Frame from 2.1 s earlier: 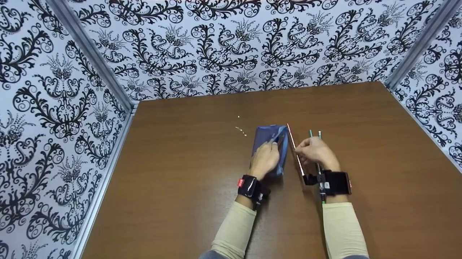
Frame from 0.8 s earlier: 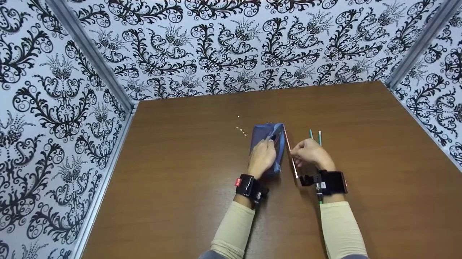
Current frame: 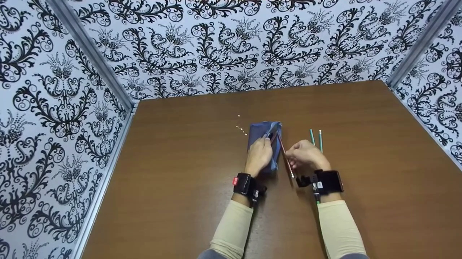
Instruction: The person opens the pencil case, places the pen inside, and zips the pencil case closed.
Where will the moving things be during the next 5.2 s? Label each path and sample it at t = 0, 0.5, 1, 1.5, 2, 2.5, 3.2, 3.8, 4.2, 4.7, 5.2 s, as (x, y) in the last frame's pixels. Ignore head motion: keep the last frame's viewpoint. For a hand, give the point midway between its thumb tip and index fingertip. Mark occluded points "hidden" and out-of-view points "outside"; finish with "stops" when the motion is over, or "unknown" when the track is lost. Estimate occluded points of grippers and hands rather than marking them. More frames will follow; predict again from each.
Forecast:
red pencil: (285, 155) (284, 154) (283, 153) (282, 149) (280, 149) (279, 149) (279, 146) (279, 144) hidden hidden hidden
left hand: (270, 139) (272, 143) (273, 145) (274, 143) (277, 145) stops
right hand: (288, 159) (286, 158) (286, 156) (283, 150) (281, 148) (281, 150) (281, 149) (284, 147) (290, 144) (295, 143) (299, 140)

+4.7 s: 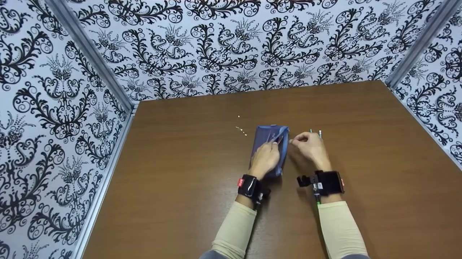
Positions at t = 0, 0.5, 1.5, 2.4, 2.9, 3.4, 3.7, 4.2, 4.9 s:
teal pencil: (311, 130) (311, 130) (311, 130) (309, 151) (305, 150) (303, 150) (304, 150) (303, 149) (301, 145)
right hand: (295, 143) (299, 140) (309, 144) (308, 154) (304, 157) (301, 156) (300, 154) (300, 152) (299, 148)

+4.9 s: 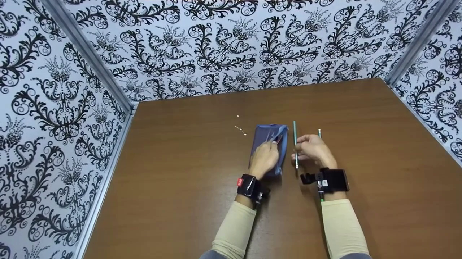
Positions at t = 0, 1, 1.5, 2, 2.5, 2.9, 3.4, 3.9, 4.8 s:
teal pencil: (296, 145) (290, 146) (290, 147) (289, 149) (287, 150) (285, 149) (281, 150) stops
right hand: (298, 147) (292, 148) (292, 149) (289, 149) (287, 148) (286, 147) stops

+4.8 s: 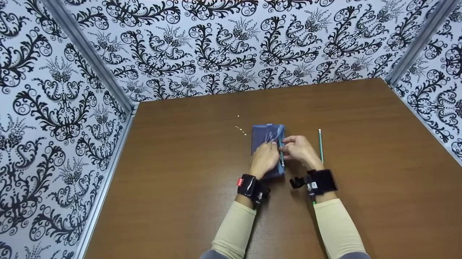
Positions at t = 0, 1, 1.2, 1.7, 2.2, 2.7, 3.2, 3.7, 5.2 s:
right hand: (283, 148) (282, 149) (282, 149) (281, 148) (282, 149) (282, 152) (281, 150) (279, 150) (275, 155)

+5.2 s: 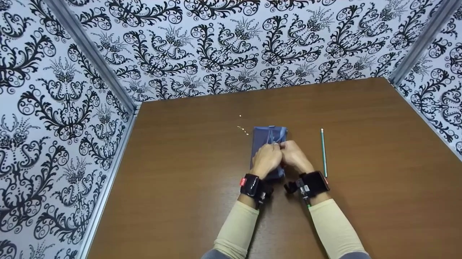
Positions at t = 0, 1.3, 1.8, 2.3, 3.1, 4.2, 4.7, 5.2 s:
teal pencil: (324, 153) (324, 153) (324, 153) (324, 153) (324, 153) (325, 153) (318, 154) (302, 153)
right hand: (277, 154) (283, 151) (301, 143) (321, 141) (333, 148) (323, 155) (318, 154) (303, 152)

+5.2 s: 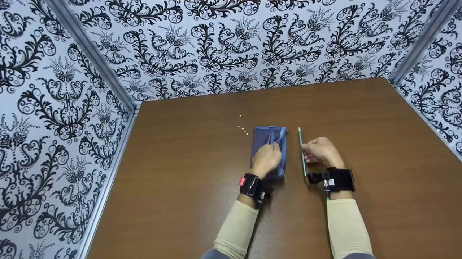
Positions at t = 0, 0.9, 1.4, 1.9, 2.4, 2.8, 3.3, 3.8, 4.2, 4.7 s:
teal pencil: (302, 153) (293, 155) (288, 151) (286, 150) (286, 151) (287, 152) (287, 152) (286, 151) (291, 151) (304, 136)
right hand: (303, 152) (291, 152) (286, 148) (284, 146) (284, 147) (284, 148) (283, 148) (283, 150) (290, 151) (303, 139)

